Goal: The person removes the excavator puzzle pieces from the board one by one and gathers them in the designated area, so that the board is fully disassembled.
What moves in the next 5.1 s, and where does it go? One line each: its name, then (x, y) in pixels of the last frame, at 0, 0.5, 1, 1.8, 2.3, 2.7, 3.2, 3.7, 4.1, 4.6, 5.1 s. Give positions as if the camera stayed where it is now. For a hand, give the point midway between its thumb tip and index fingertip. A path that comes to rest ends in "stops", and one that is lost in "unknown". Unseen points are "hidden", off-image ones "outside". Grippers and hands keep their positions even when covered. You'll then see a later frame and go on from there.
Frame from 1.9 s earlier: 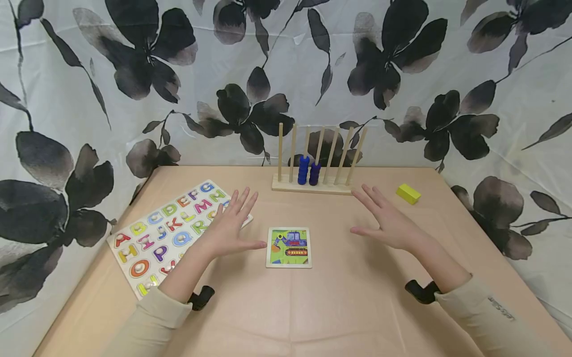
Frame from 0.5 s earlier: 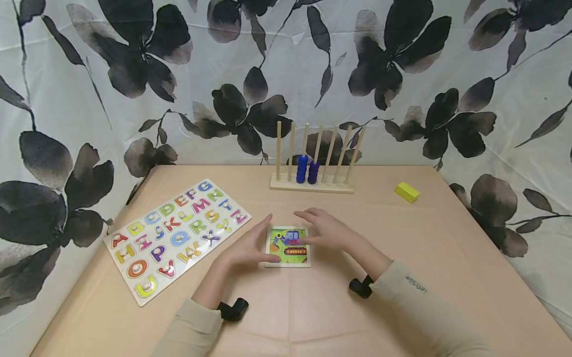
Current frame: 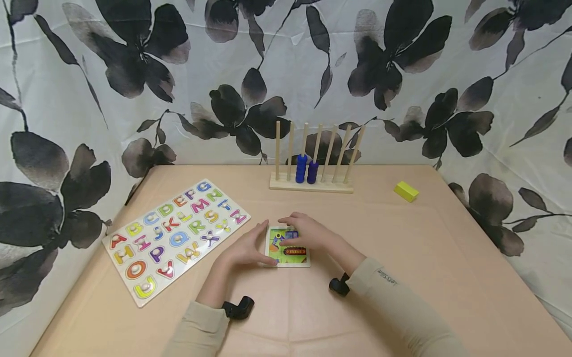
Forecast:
green puzzle corner piece with excavator arm: (277, 235) (277, 235) (277, 235) (277, 234) (288, 232) (304, 226) (328, 222) (338, 223) stops
right hand: (277, 234) (272, 238) (271, 238) (271, 237) (284, 234) (301, 230) (325, 225) (337, 226) (336, 227) (331, 224) (314, 223)

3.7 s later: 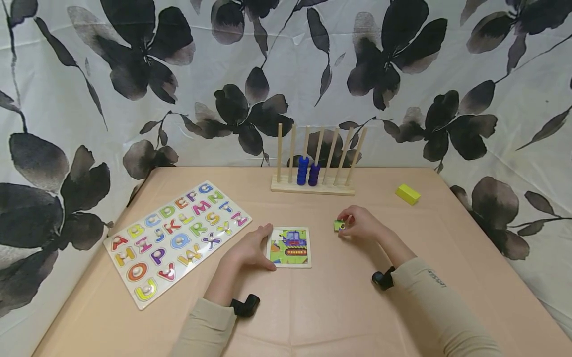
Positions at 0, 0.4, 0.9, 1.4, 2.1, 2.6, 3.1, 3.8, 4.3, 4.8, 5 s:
right hand: (338, 229) (338, 230) (333, 227) (316, 226) (290, 228) (284, 234) stops

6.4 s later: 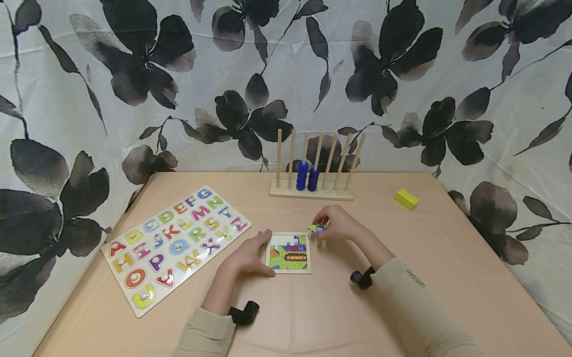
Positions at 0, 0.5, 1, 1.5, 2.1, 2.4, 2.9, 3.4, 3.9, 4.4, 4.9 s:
puzzle piece with blue cab window: (316, 229) (345, 230) (354, 233) (355, 234) hidden hidden hidden (357, 233) stops
right hand: (314, 231) (344, 232) (355, 235) (355, 235) (346, 230) (335, 230) (312, 233) (299, 239) (296, 244) stops

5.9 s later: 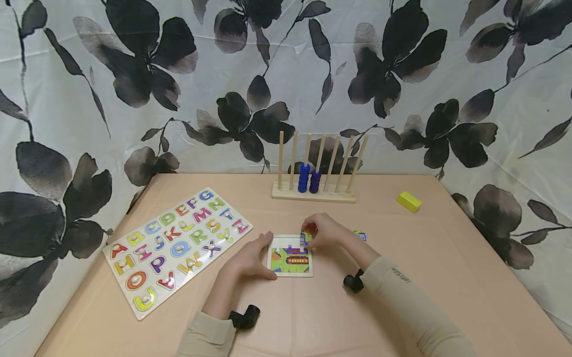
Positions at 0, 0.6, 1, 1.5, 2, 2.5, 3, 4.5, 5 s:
green and blue puzzle corner piece: (307, 238) (334, 235) (358, 236) (377, 239) stops
right hand: (304, 241) (332, 237) (356, 237) (376, 240) (381, 241) (378, 240) (370, 235) (288, 244) (283, 253)

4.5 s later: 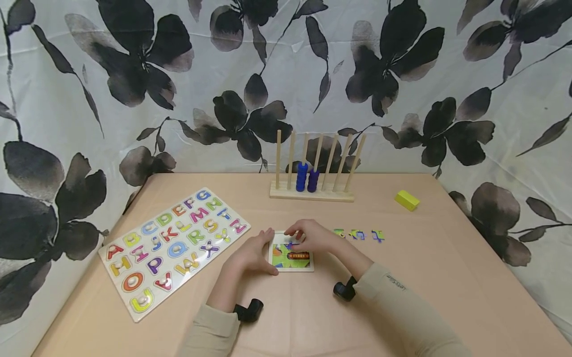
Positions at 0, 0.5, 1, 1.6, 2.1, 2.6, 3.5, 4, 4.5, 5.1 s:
green puzzle piece with orange bucket: (279, 252) (279, 252) (279, 252) (276, 253) (274, 253) (276, 253) (310, 251) (334, 250) (341, 249) (342, 249)
right hand: (286, 244) (281, 252) (281, 253) (280, 254) (275, 258) (277, 256) (308, 254) (334, 252) (341, 252) (341, 251)

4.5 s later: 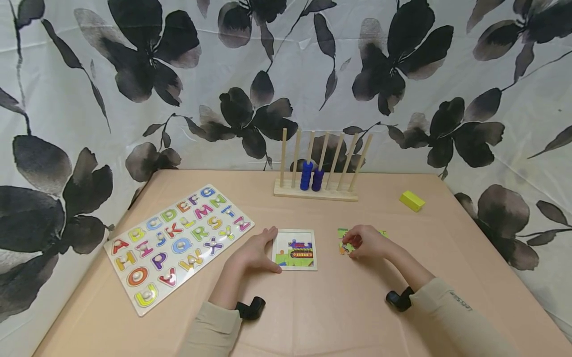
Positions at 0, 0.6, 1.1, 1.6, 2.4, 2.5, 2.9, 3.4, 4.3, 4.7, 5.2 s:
purple and red puzzle piece: (296, 249) (296, 249) (296, 249) (296, 249) (296, 249) (296, 247) (295, 246) (295, 247) (307, 243) (331, 241) (358, 244)
right hand: (345, 251) (345, 251) (336, 247) (310, 247) (291, 250) (292, 250) (292, 250) (292, 250) (307, 246) (331, 244) (360, 247)

